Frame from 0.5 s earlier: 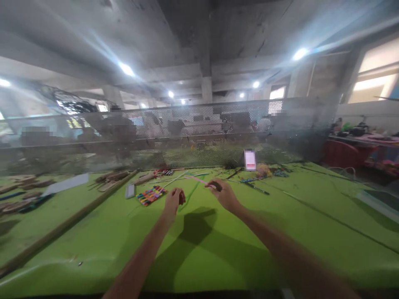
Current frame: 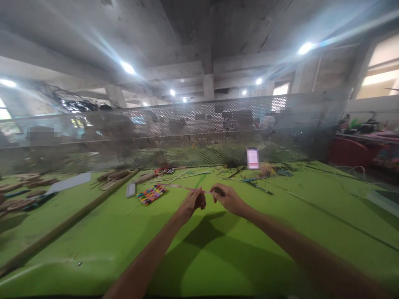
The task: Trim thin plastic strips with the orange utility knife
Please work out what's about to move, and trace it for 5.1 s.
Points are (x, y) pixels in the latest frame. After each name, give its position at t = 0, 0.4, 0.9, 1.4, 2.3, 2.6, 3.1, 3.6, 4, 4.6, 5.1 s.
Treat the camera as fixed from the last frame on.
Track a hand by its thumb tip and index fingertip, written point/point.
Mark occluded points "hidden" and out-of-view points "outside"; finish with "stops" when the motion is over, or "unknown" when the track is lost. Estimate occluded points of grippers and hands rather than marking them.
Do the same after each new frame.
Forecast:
orange utility knife: (219, 192) (230, 193) (227, 199) (232, 199) (228, 214) (227, 216) stops
thin pink plastic strip: (186, 189) (202, 193) (189, 197) (190, 189) (207, 200) (202, 196) stops
left hand: (203, 185)/(203, 198) (216, 195)/(215, 203) (216, 198)/(216, 208) (216, 199)/(217, 207) (222, 212)/(221, 218) (222, 212)/(221, 217) (222, 212)/(221, 217) (221, 213)/(222, 217) (223, 213)/(223, 218) (224, 214)/(222, 219) (225, 216)/(222, 223)
right hand: (213, 193)/(211, 193) (220, 197)/(223, 200) (219, 202)/(221, 206) (222, 203)/(233, 207) (221, 213)/(224, 221) (221, 212)/(225, 221) (221, 213)/(223, 220) stops

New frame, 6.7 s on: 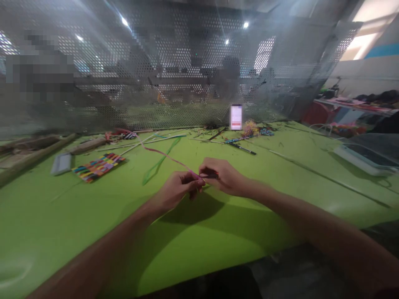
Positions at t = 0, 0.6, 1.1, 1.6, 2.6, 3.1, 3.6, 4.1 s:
orange utility knife: (211, 174) (214, 146) (246, 119) (255, 120) (218, 153) (239, 151) (235, 155) (233, 156)
thin pink plastic strip: (177, 162) (206, 166) (215, 212) (217, 179) (199, 156) (207, 154) (213, 153) (211, 154)
left hand: (208, 180)/(202, 190) (213, 210)/(208, 212) (206, 253)/(206, 240) (203, 194)/(199, 197) (178, 160)/(180, 161) (114, 163)/(109, 164) (101, 163)/(105, 164) unknown
right hand: (203, 176)/(203, 178) (208, 148)/(210, 148) (234, 114)/(237, 114) (244, 121)/(249, 117) (209, 159)/(210, 161) (225, 150)/(224, 153) (221, 155)/(220, 156) (222, 156)/(218, 156)

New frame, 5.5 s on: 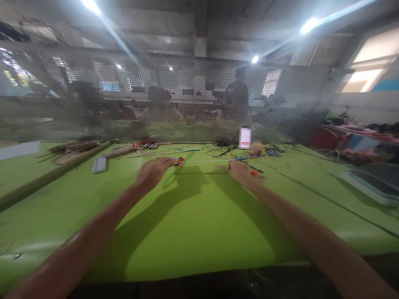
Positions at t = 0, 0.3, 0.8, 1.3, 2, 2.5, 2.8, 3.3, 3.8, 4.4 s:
orange utility knife: (244, 171) (257, 165) (244, 173) (236, 177) (230, 169) (243, 169) (238, 159) (230, 159) (227, 162) (226, 163)
thin pink plastic strip: (221, 167) hidden hidden hidden hidden (231, 167) (226, 156) (218, 160) (217, 169) (212, 173)
multicolored woven mat: (168, 164) (201, 183) (209, 199) (206, 198) (195, 191) (121, 174) (123, 179) stops
left hand: (164, 166)/(173, 160) (200, 190)/(209, 181) (208, 198)/(208, 189) (201, 189)/(202, 185) (196, 176)/(195, 165) (127, 159)/(123, 157) (182, 169)/(183, 168) (224, 204)/(219, 209) (220, 206)/(217, 210) (214, 183)/(212, 183)
right hand: (232, 169)/(232, 168) (246, 157)/(246, 159) (229, 170)/(228, 170) (225, 179)/(221, 179) (224, 167)/(218, 160) (236, 170)/(234, 170) (226, 156)/(226, 156) (216, 161)/(220, 160) (215, 162)/(219, 162) (216, 163)/(220, 166)

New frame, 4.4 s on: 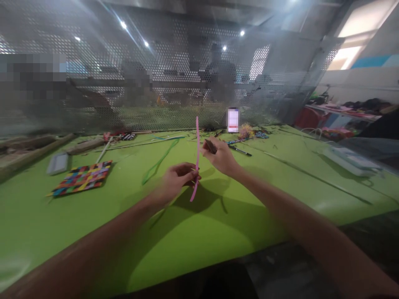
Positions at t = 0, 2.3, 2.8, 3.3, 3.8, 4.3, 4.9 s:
orange utility knife: (212, 148) hidden hidden (200, 171) (200, 169) stops
thin pink plastic strip: (198, 160) (193, 163) (193, 164) (193, 167) (194, 165) (195, 167) (197, 172)

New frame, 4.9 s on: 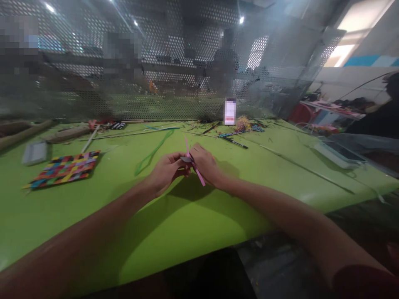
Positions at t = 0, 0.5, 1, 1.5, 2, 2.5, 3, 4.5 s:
orange utility knife: (196, 159) (197, 159) (198, 158) (199, 159) (199, 159) (199, 153) (216, 140) (218, 142)
thin pink plastic strip: (194, 164) (194, 165) (194, 166) (193, 169) (185, 163) (190, 167) (197, 167) (186, 180)
left hand: (193, 159)/(193, 162) (195, 163)/(195, 168) (199, 166)/(196, 171) (198, 169)/(195, 174) (187, 159)/(185, 164) (192, 170)/(189, 175) (196, 181)/(190, 187) (188, 160)/(184, 164)
right hand: (191, 156)/(189, 160) (192, 155)/(190, 159) (192, 153)/(188, 158) (193, 155)/(191, 160) (192, 157)/(186, 154) (194, 153)/(195, 154) (209, 137)/(208, 136) (202, 143)/(205, 144)

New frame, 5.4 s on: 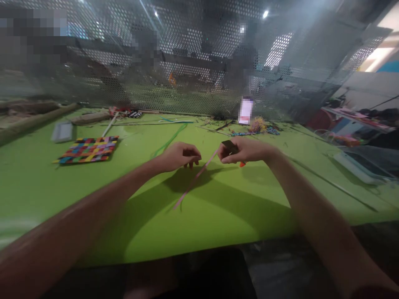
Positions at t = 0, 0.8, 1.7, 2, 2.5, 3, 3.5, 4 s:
orange utility knife: (233, 151) (227, 174) (234, 183) (236, 184) (236, 188) stops
left hand: (201, 160)/(200, 161) (200, 179)/(205, 180) (199, 181)/(201, 182) stops
right hand: (223, 161)/(224, 160) (224, 172)/(223, 175) (230, 179)/(225, 184) (228, 180)/(224, 186) (227, 184)/(224, 190) (228, 187)/(221, 191) (228, 185)/(222, 191) (230, 187)/(224, 193)

